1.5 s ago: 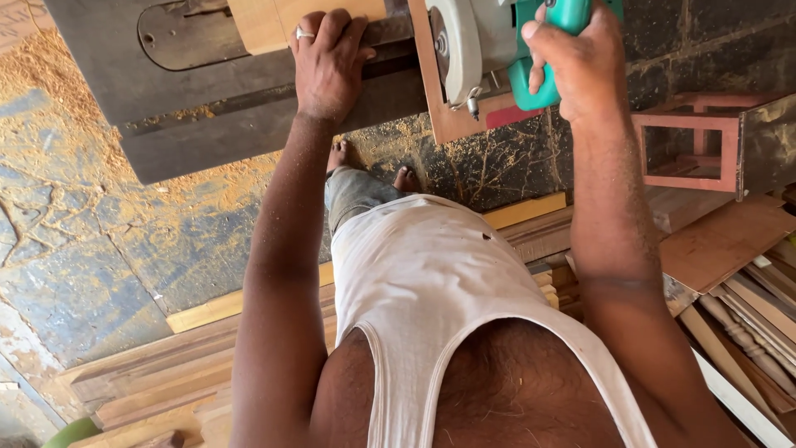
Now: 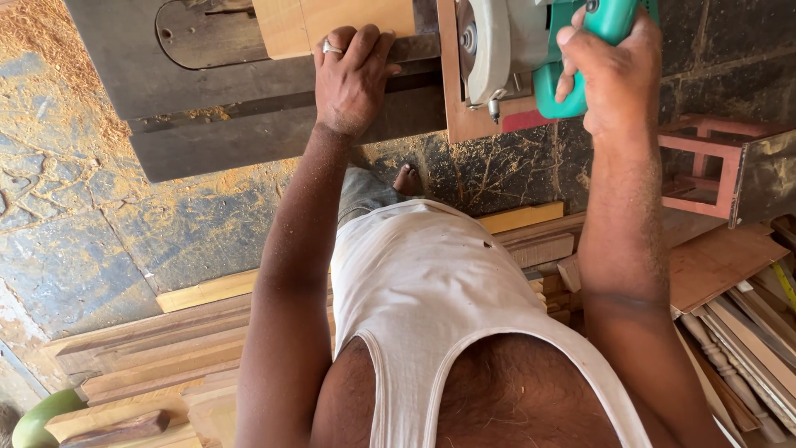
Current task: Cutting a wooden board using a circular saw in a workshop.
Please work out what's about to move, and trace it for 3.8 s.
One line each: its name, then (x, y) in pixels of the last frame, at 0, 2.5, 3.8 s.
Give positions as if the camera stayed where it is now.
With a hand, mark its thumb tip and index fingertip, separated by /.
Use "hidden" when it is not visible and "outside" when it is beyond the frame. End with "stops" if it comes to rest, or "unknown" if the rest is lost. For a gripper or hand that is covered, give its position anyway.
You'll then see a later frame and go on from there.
teal and grey circular saw: (522, 52) outside (698, 139)
light wooden board with cut lines: (330, 19) outside outside
dark metal try square: (410, 49) outside outside
left hand: (398, 69)/(389, 33) (343, 51)/(352, 27) outside
right hand: (567, 35)/(583, 21) outside (753, 184)/(735, 185)

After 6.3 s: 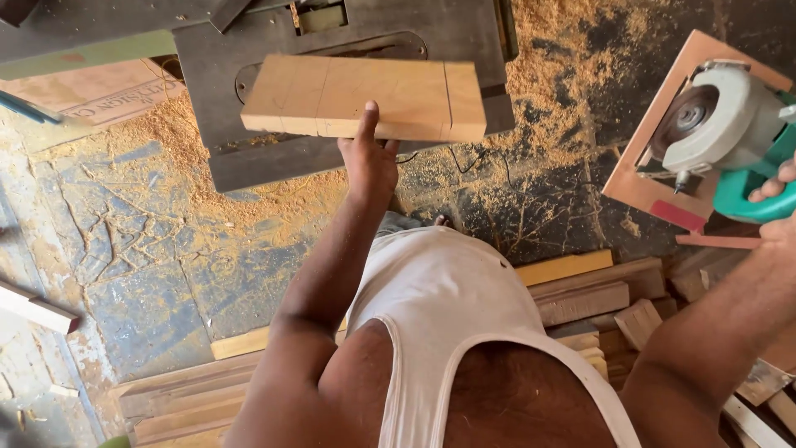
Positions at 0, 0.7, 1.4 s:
teal and grey circular saw: (721, 134) (706, 144) (689, 150)
light wooden board with cut lines: (364, 97) (389, 62) (393, 25)
left hand: (371, 107)/(361, 102) (400, 24)/(376, 1) (360, 22)/outside
right hand: outside/(790, 186) (770, 175)/(781, 169) (770, 201)/(758, 205)

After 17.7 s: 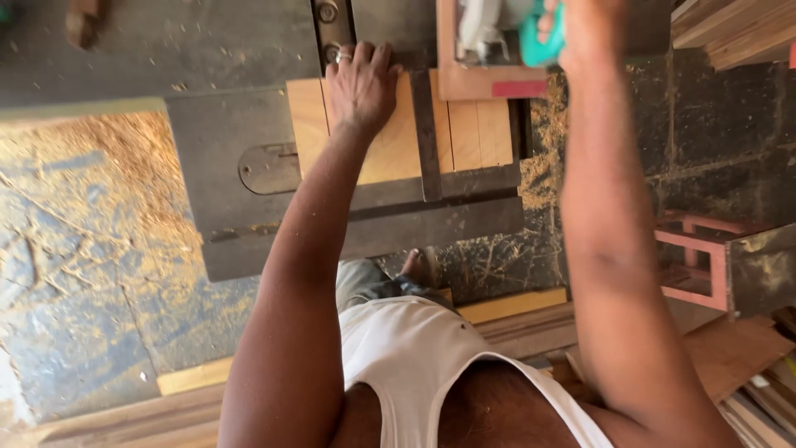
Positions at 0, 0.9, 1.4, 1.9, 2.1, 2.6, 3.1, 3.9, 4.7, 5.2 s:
teal and grey circular saw: (500, 37) outside outside outside stops
light wooden board with cut lines: (400, 127) (406, 129) (406, 129) (413, 127) (411, 125) (400, 150) (390, 157) (569, 184) (627, 275) (690, 243)
dark metal try square: (424, 124) outside outside outside outside hidden hidden hidden hidden hidden
left hand: (399, 64)/(385, 44) (249, 137)/(209, 127) (287, 234)/(252, 240) (309, 128)/(282, 143) (315, 121)/(288, 135) (299, 181)/(275, 167) (293, 183)/(267, 163) (486, 182)/(468, 165) (533, 256)/(513, 243) (503, 286)/(479, 277)
right hand: outside outside outside (518, 116)/(520, 99) (481, 124)/(492, 112) (499, 148)/(517, 121) (472, 161)/(474, 144) (696, 190)/(650, 157) (742, 294)/(713, 261) (714, 263)/(709, 252)

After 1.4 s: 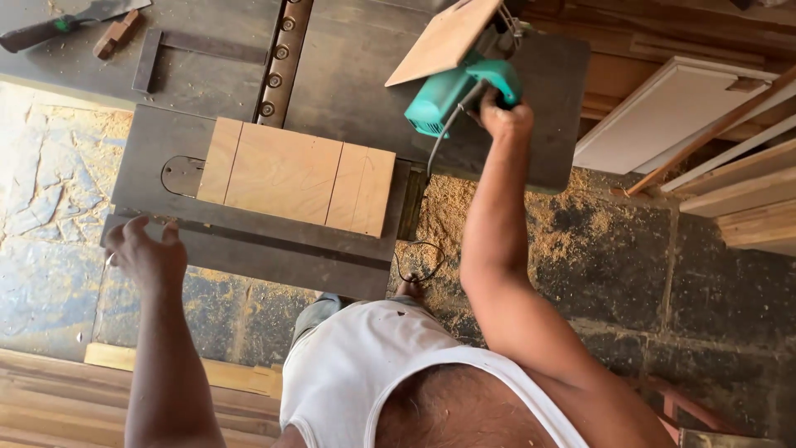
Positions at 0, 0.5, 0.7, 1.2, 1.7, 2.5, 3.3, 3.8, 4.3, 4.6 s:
teal and grey circular saw: (458, 68) (456, 119) (456, 119) (456, 119) (456, 119) (456, 119) (456, 119) (456, 119) (456, 119) hidden
light wooden board with cut lines: (296, 177) (304, 180) (300, 178) (261, 188) (246, 189) (422, 274) (476, 394) (578, 394) (683, 442) (712, 434)
left hand: (172, 231)/(141, 224) (237, 158)/(217, 164) (238, 153)/(219, 158) (180, 187)/(172, 172) (190, 191)/(175, 169) (322, 238)/(331, 224) (405, 342)/(401, 326) (400, 373)/(385, 357) (507, 321)/(494, 304) (522, 292)/(510, 276)
right hand: (515, 87)/(502, 78) (395, 199)/(411, 189) (374, 199)/(391, 194) (363, 219)/(385, 202) (314, 216)/(296, 196) (512, 314)/(502, 274) outside/(545, 406) (591, 424)/(596, 413) outside outside

